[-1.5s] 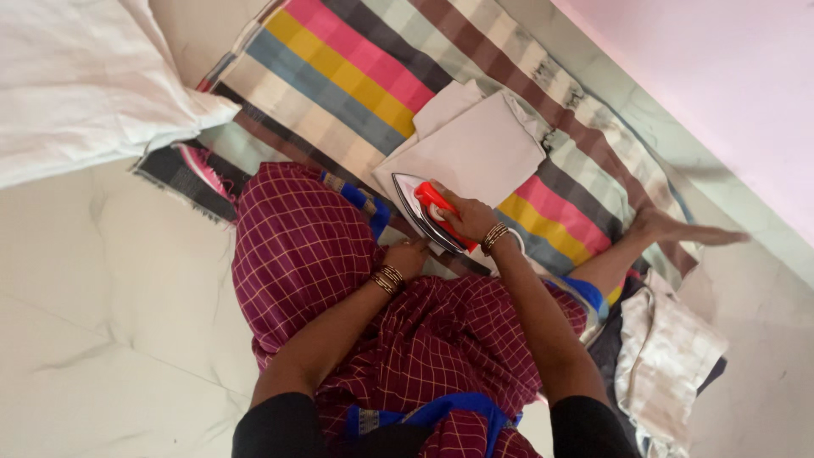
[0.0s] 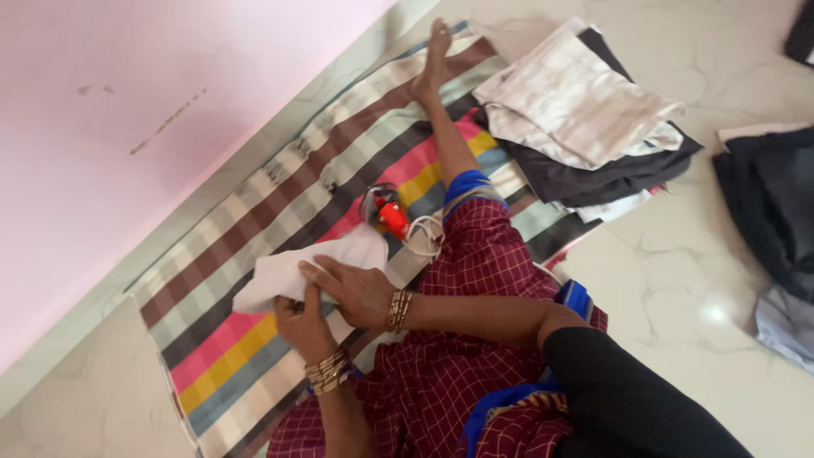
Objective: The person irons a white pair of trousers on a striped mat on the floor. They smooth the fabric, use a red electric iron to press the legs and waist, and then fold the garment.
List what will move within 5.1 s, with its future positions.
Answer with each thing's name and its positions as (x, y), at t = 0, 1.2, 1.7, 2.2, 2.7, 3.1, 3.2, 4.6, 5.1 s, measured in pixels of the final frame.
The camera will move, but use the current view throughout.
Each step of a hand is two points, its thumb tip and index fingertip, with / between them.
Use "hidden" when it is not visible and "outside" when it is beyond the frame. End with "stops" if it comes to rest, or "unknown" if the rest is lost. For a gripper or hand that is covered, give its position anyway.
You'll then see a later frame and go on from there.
folded light grey garment: (312, 270) (683, 82) (715, 63) (555, 107) (586, 133) stops
white trousers: outside outside outside outside outside outside outside outside (180, 337)
left hand: (312, 287)/(303, 283) (571, 182)/(549, 120) (615, 150)/(603, 145) (539, 201)/(525, 198) (464, 252)/(463, 246) (339, 362)/(336, 355) (308, 414)/(305, 408) outside outside
right hand: (330, 304)/(309, 263) (784, 32)/(774, 37) outside (556, 135)/(568, 113) (521, 163)/(530, 145) (366, 342)/(352, 340) (364, 363)/(348, 363) (305, 320)/(273, 259) (339, 219)/(343, 205)

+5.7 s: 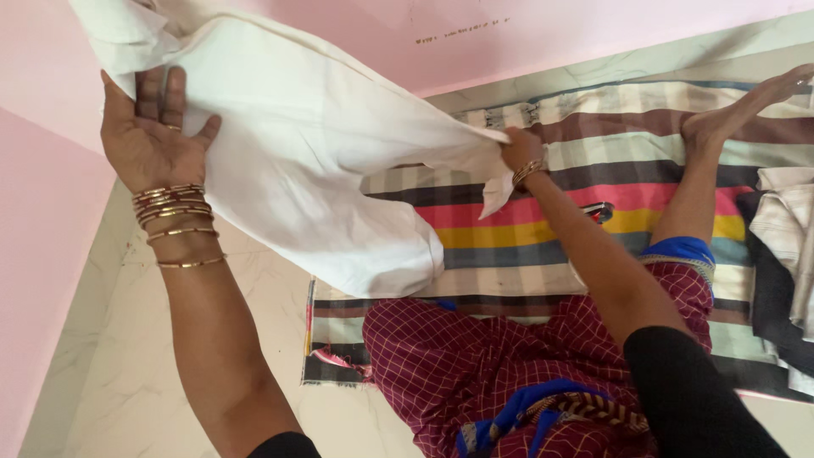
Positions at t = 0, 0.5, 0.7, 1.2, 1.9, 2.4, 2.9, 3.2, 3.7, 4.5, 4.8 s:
red electric iron: (595, 214) (595, 214) (595, 214) (595, 214) (595, 214) (595, 214) (579, 240) (540, 237) (511, 258) (481, 275) (524, 240)
white trousers: (305, 153) (319, 169) (319, 181) (297, 189) (429, 236) (436, 246) (444, 243) (436, 246) (433, 232) stops
left hand: (104, 82)/(135, 61) (122, 203)/(158, 150) (141, 199)/(155, 143) (111, 158)/(133, 129) (344, 342)/(350, 343) (461, 301)/(454, 283) (463, 313)/(448, 293) (467, 308)/(451, 313) (455, 289)/(431, 249) (458, 298)/(442, 252) (459, 306)/(443, 258)
right hand: (498, 143)/(500, 136) (550, 114)/(543, 105) (500, 202)/(489, 185) (489, 178)/(482, 168) (625, 138)/(613, 130) (601, 268)/(614, 246) (559, 268)/(578, 253) (535, 250)/(547, 233) (514, 254)/(522, 235) (484, 270)/(485, 245) (522, 237)/(530, 213)

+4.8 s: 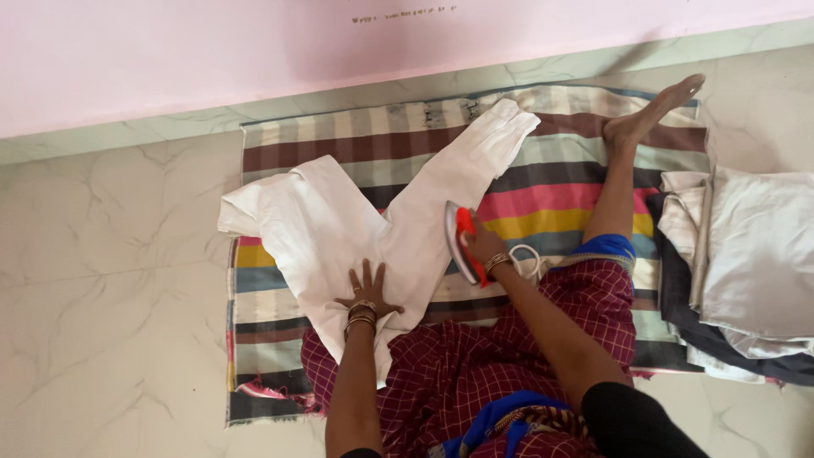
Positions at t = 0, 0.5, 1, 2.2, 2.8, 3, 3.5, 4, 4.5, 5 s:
red electric iron: (464, 242) (477, 233) (501, 240) (481, 233) (434, 257) (444, 220) (454, 227) (442, 233) (459, 232) (453, 237)
left hand: (403, 314)/(383, 264) (424, 317)/(418, 297) (418, 315)/(415, 300) (419, 311)/(418, 298) (417, 307)/(423, 289) (415, 309)/(423, 290) (413, 311)/(423, 293) (408, 303)/(420, 287) (386, 302)/(400, 292) (417, 266)/(399, 247)
right hand: (461, 235)/(468, 210) (468, 242)/(480, 213) (508, 269)/(504, 265) (474, 228)/(490, 215) (427, 261)/(426, 232) (442, 227)/(442, 201) (451, 222)/(453, 197) (441, 234)/(439, 211) (452, 230)/(452, 204) (443, 238)/(441, 215)

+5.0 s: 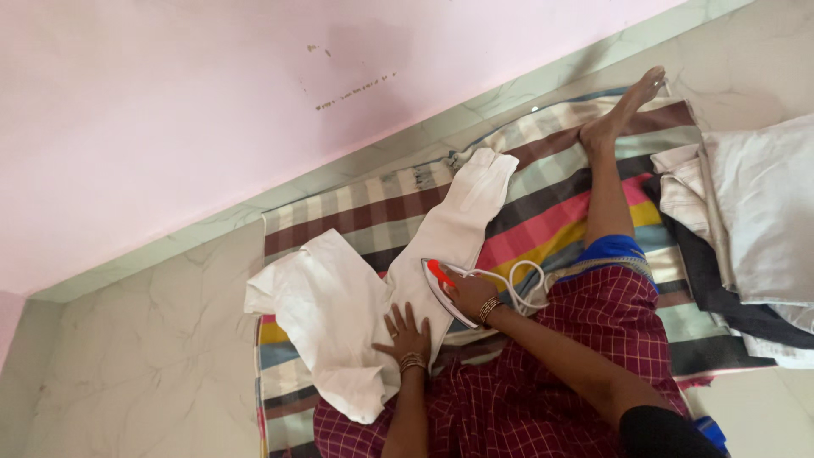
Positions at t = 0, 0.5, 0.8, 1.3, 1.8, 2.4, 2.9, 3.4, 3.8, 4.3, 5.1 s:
red electric iron: (448, 290) (452, 215) (446, 217) (449, 226) (454, 262) (461, 271) (496, 186) (434, 250) (480, 242) (429, 312) (494, 199)
white trousers: (373, 299) (373, 299) (373, 299) (373, 299) (373, 299) (365, 308) (352, 297) (363, 273) (379, 296) (388, 300) (386, 281)
left hand: (426, 316)/(406, 298) (418, 309)/(397, 292) (415, 309)/(394, 292) (414, 304)/(394, 286) (416, 309)/(396, 289) (363, 359)/(368, 348) (325, 345)/(332, 340) (362, 352)/(356, 347) (381, 376)/(382, 374) (417, 345)/(413, 334) (447, 301)/(437, 278)
right hand: (447, 285)/(442, 261) (453, 209)/(456, 189) (447, 212)/(443, 189) (451, 229)/(450, 205) (451, 260)/(449, 236) (460, 255)/(464, 231) (501, 175)/(507, 141) (433, 244)/(428, 217) (472, 236)/(472, 213) (432, 307)/(423, 281) (501, 199)/(505, 174)

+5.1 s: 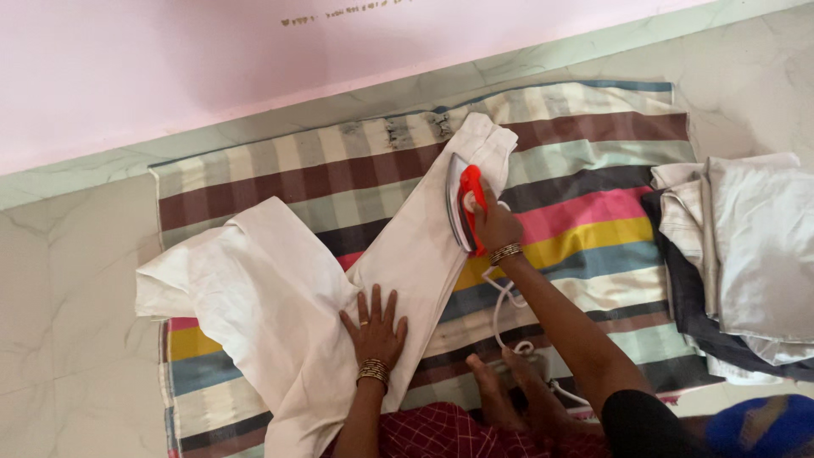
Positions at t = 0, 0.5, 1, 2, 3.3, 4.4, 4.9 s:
red electric iron: (467, 205) (484, 155) (448, 259) (420, 303) (477, 198) (446, 284) (475, 288)
left hand: (403, 319)/(393, 291) (405, 315)/(397, 287) (416, 331)/(398, 287) (405, 325)/(377, 286) (406, 323)/(378, 283) (412, 331)/(383, 289) (413, 330)/(386, 287)
right hand: (475, 206)/(482, 178) (491, 143)/(504, 117) (459, 252)/(462, 221) (436, 301)/(430, 269) (481, 187)/(492, 160) (463, 279)/(461, 249) (489, 283)/(494, 252)

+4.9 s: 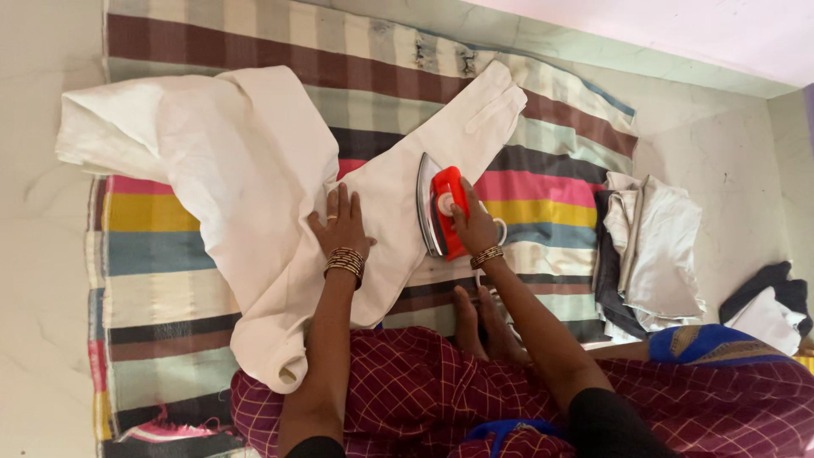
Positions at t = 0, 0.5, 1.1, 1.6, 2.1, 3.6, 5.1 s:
red electric iron: (443, 209) (452, 168) (484, 94) (461, 153) (378, 212) (364, 226) (372, 258)
white trousers: (312, 204) (312, 204) (312, 204) (312, 204) (312, 204) (280, 216) (300, 215)
left hand: (374, 240)/(354, 192) (419, 251)/(413, 214) (418, 241)/(413, 206) (409, 266)/(402, 231) (290, 269)/(269, 250) (66, 173)/(45, 186) (333, 350)/(305, 291)
right hand: (458, 205)/(469, 178) (463, 163)/(476, 137) (494, 86)/(512, 70) (471, 143)/(483, 119) (386, 207)/(382, 171) (390, 232)/(371, 204) (397, 253)/(370, 240)

